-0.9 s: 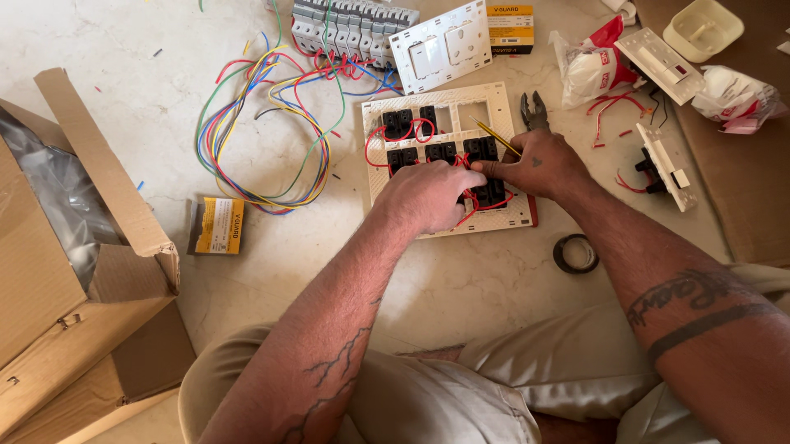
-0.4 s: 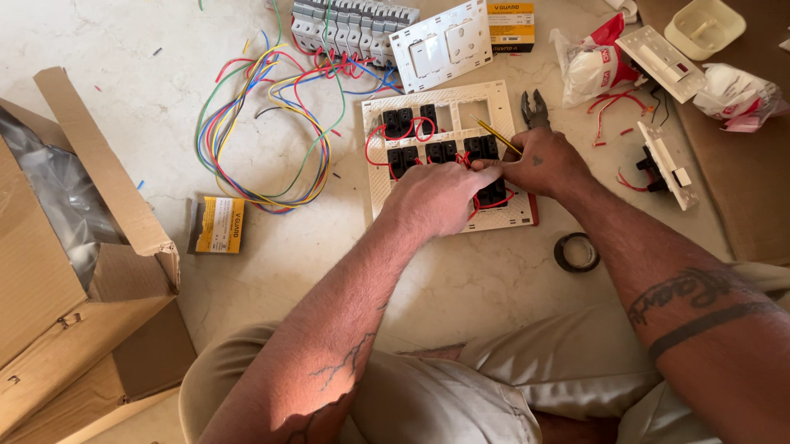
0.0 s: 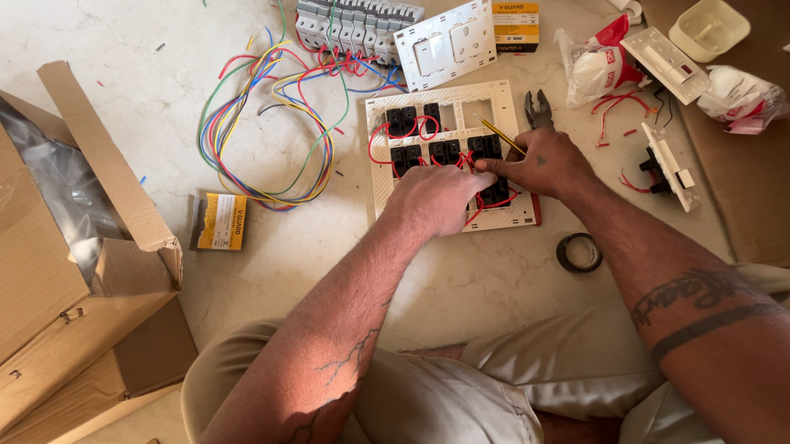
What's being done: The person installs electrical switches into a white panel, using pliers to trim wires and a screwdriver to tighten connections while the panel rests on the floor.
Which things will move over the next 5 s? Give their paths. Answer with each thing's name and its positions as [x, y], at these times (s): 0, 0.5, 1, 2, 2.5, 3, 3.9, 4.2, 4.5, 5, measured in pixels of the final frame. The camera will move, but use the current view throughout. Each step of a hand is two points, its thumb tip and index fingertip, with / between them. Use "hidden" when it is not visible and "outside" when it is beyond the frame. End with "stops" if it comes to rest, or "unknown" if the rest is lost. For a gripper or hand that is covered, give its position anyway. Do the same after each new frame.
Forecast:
left hand: [454, 206]/[486, 185] [453, 205]/[477, 169] [456, 202]/[471, 166] [452, 184]/[449, 163] [448, 196]/[439, 186] [452, 195]/[443, 180] [456, 197]/[448, 168] stops

